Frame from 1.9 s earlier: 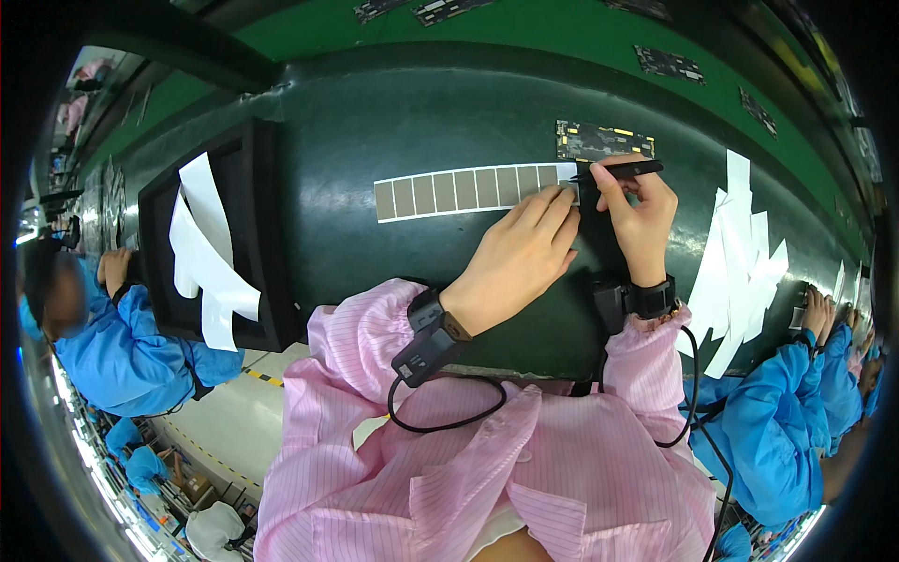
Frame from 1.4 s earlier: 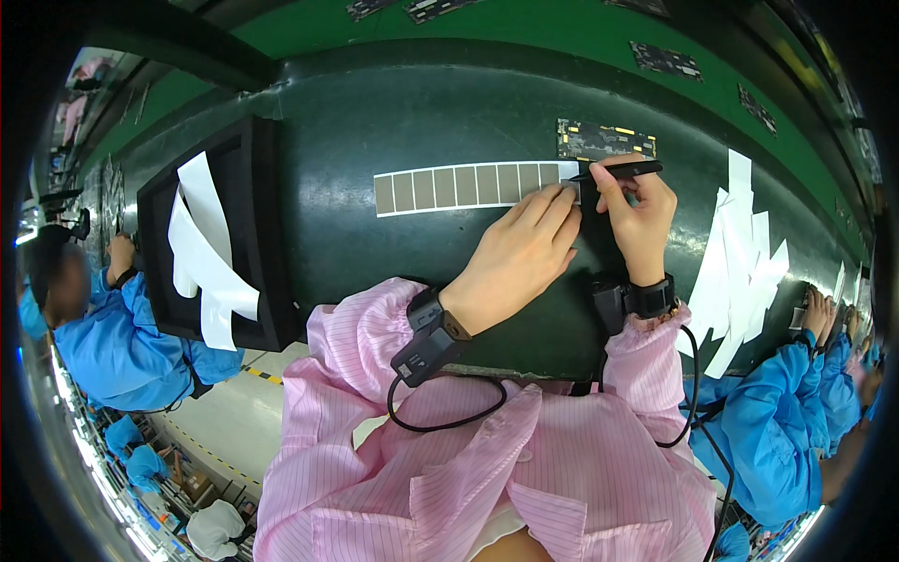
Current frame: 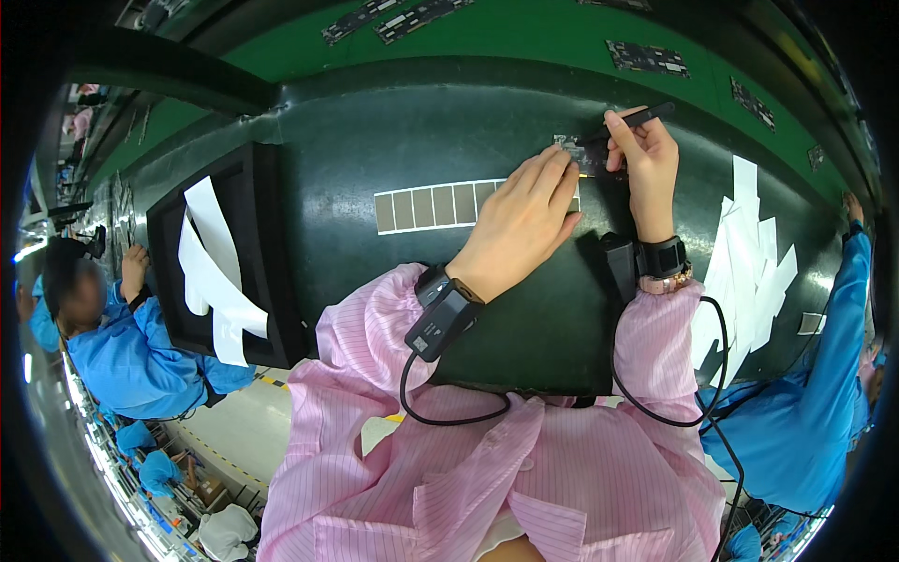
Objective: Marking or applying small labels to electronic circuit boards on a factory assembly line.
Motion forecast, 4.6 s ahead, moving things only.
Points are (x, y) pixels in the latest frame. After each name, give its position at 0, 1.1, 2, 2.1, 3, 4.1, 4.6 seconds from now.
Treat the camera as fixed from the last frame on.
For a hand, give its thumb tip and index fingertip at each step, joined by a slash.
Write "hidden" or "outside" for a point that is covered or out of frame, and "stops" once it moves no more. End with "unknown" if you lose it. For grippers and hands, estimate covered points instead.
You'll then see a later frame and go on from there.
black tweezers: (632, 121) (728, 152) (710, 154) (712, 154) (711, 178) (632, 196) (656, 155)
black circuit board: (600, 156) (545, 29) (412, 18) stops
black circuit board: hidden outside outside outside (609, 151) stops
left hand: (571, 217)/(575, 167) (545, 56)/(536, 21) (573, 20)/outside (573, 16)/outside (579, 166)/(586, 121) (568, 261)/(579, 221) (571, 255)/(581, 218)
right hand: (608, 116)/(610, 121) (731, 135)/(723, 135) (719, 150)/(709, 143) (720, 150)/(710, 144) (702, 164)/(695, 163) (605, 192)/(609, 190) (633, 150)/(633, 149)

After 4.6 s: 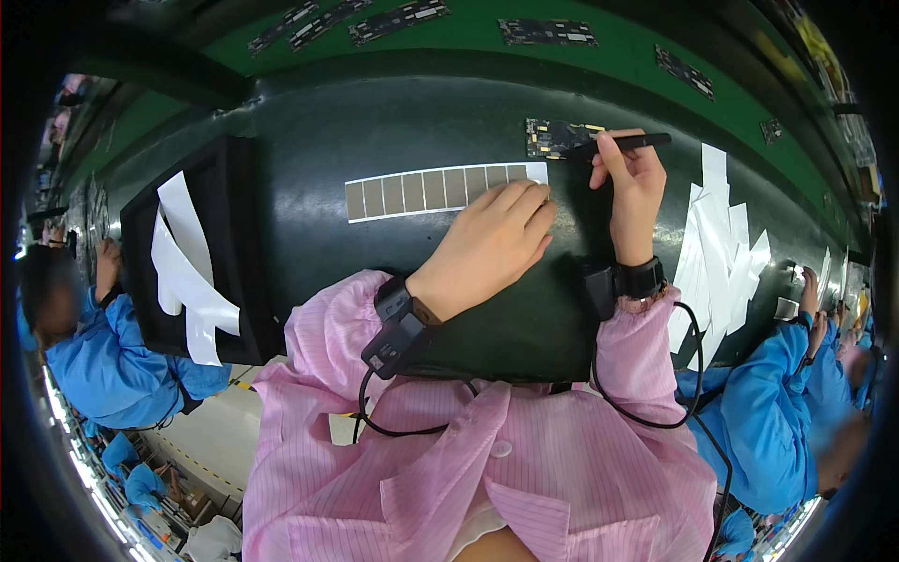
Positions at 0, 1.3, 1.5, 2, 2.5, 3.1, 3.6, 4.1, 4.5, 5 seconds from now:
black tweezers: (622, 143) (628, 143) (607, 178) (596, 178) (612, 114) (607, 114) (601, 114) (693, 168) stops
black circuit board: (573, 142) (573, 142) (574, 140) (574, 140) (574, 140) (568, 139) (567, 138) (602, 130) outside outside
black circuit board: (548, 31) (548, 31) (548, 31) (548, 31) (548, 31) (548, 31) (548, 31) (548, 31) (488, 19) (575, 96)
white strip of gray labels: (445, 188) (446, 184) (446, 183) (442, 185) (437, 179) (477, 195) stops
left hand: (539, 243)/(548, 205) (539, 217)/(541, 173) (530, 251)/(537, 202) (525, 251)/(531, 206) (540, 221)/(546, 178) (540, 199)/(544, 154) (545, 193)/(545, 148) (587, 145)/(605, 97) (515, 32)/outside (567, 118)/(573, 71)
right hand: (599, 138)/(600, 138) (598, 138)/(601, 138) (577, 174)/(582, 170) (566, 175)/(569, 173) (590, 111)/(591, 114) (584, 109)/(584, 113) (578, 108)/(580, 113) (685, 154)/(679, 155) stops

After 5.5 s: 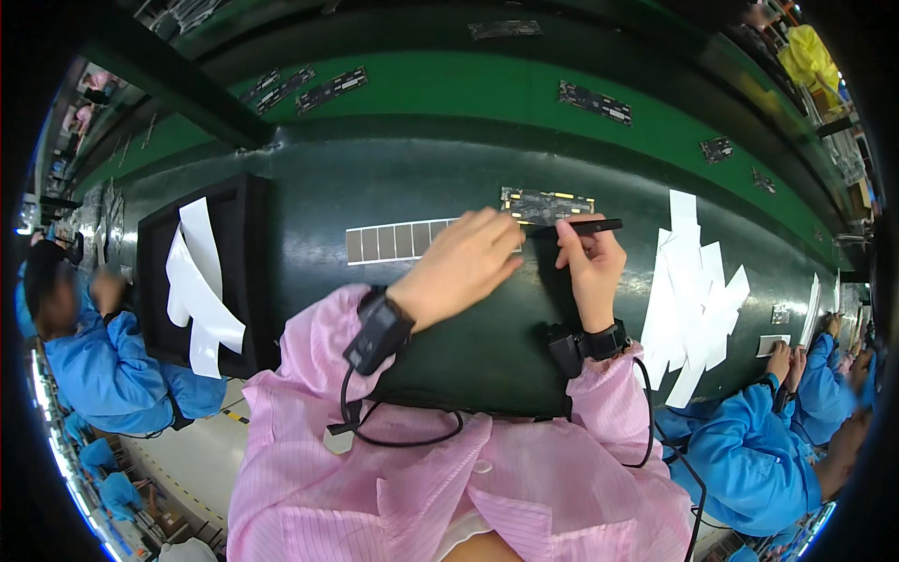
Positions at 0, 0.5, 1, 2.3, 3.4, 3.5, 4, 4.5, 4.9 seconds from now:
black tweezers: (582, 228) (567, 229) (568, 231) (579, 200) (564, 225) (564, 224) (572, 226) (582, 219) (583, 218)
left hand: (510, 270)/(518, 236) (506, 297)/(515, 252) (507, 296)/(517, 252) (509, 279)/(516, 228) (496, 255)/(507, 229) (497, 254)/(507, 228) (497, 255)/(508, 237) (502, 252)/(499, 225) (502, 245)/(498, 238)
right hand: (559, 226)/(563, 223) (545, 231)/(550, 227) (545, 231)/(550, 228) (560, 195)/(561, 198) (539, 226)/(545, 224) (539, 226)/(544, 225) (546, 226)/(550, 225) (559, 217)/(561, 216) (559, 215)/(561, 215)

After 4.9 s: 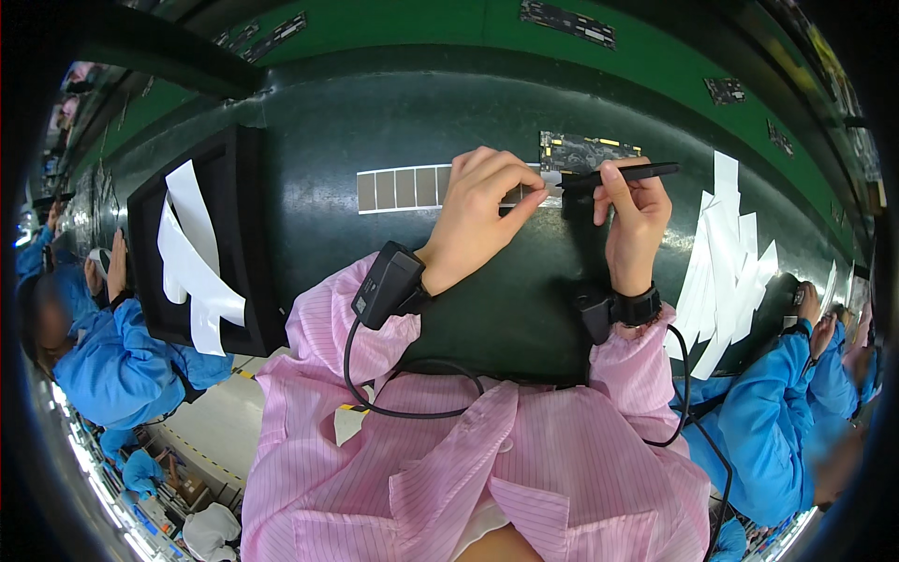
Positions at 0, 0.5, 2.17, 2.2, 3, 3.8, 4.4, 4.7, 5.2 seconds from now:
black tweezers: (631, 173) (634, 138) (684, 143) (689, 149) (690, 152) (661, 150) (624, 164) (626, 167) (631, 169)
black circuit board: (590, 153) (590, 153) (599, 160) (604, 162) outside stops
black circuit board: (567, 24) (567, 24) (567, 24) (567, 24) (528, 20) (573, 154) stops
left hand: (537, 196)/(532, 188) (542, 209)/(546, 189) (569, 178)/(583, 129) (575, 179)/(590, 131) (507, 31)/outside (559, 172)/(550, 160) (541, 182)/(534, 176) (547, 182)/(537, 179) (545, 192)/(532, 186)
right hand: (605, 167)/(605, 167) (620, 128)/(616, 131) (678, 131)/(672, 136) (683, 135)/(675, 139) (687, 138)/(679, 142) (665, 144)/(653, 134) (617, 157)/(604, 153) (614, 160)/(604, 156) (615, 163)/(609, 158)

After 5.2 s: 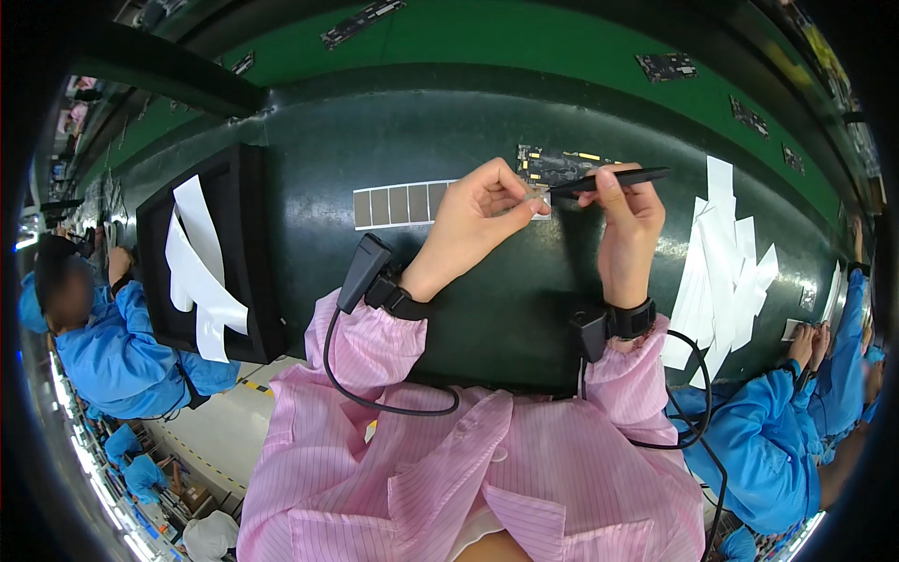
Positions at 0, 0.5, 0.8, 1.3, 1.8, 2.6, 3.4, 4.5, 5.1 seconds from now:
black tweezers: (618, 178) (618, 165) (602, 157) (601, 156) (599, 158) (609, 164) (587, 174) (613, 159) (607, 146)
left hand: (534, 205)/(521, 199) (519, 239)/(524, 209) (514, 239)/(530, 199) (516, 238)/(529, 196) (517, 237)/(532, 196) (509, 187)/(503, 173) (512, 198)/(505, 186) (511, 192)/(493, 170) (518, 211)/(523, 173)
right hand: (601, 173)/(596, 169) (609, 155)/(602, 158) (584, 149)/(583, 156) (581, 149)/(581, 157) (579, 150)/(580, 159) (606, 157)/(594, 153) (577, 167)/(567, 165) (607, 149)/(598, 150) (590, 134)/(586, 140)

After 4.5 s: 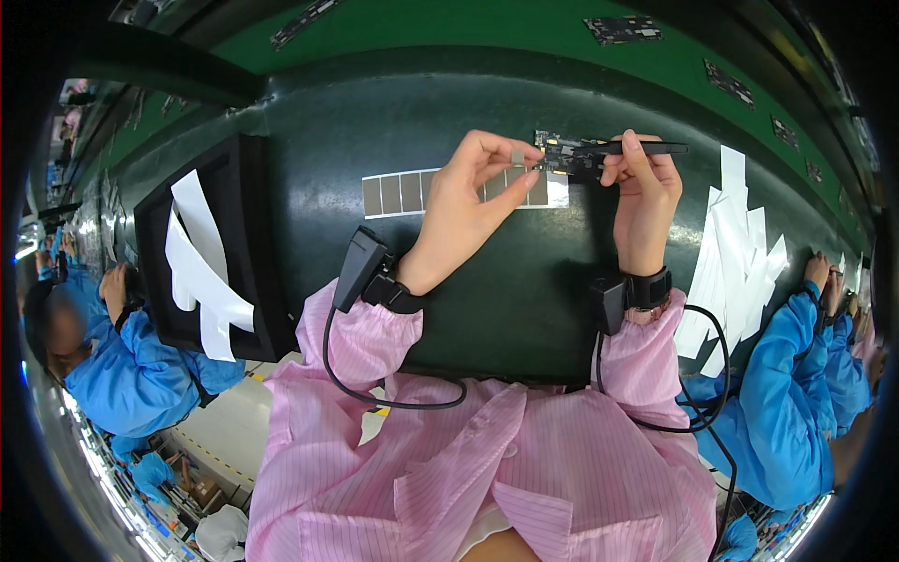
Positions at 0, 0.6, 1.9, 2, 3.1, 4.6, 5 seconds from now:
black tweezers: (635, 148) (627, 133) (622, 135) (622, 135) (661, 141) (677, 155) (640, 151)
black circuit board: (582, 155) (582, 155) (581, 152) (581, 152) (599, 161) outside outside
black circuit board: (622, 30) (622, 30) (622, 30) (622, 30) (622, 30) (646, 198) (623, 184)
left hand: (532, 179)/(513, 157) (536, 198)/(544, 160) (543, 206)/(552, 171) (543, 206)/(552, 171) (563, 173)/(571, 111) (582, 203)/(598, 135) (557, 229)/(569, 173)
right hand: (629, 138)/(619, 138) (610, 121)/(606, 126) (603, 124)/(600, 128) (603, 124)/(600, 128) (668, 133)/(661, 133) (675, 141)/(667, 150) (623, 144)/(622, 154)

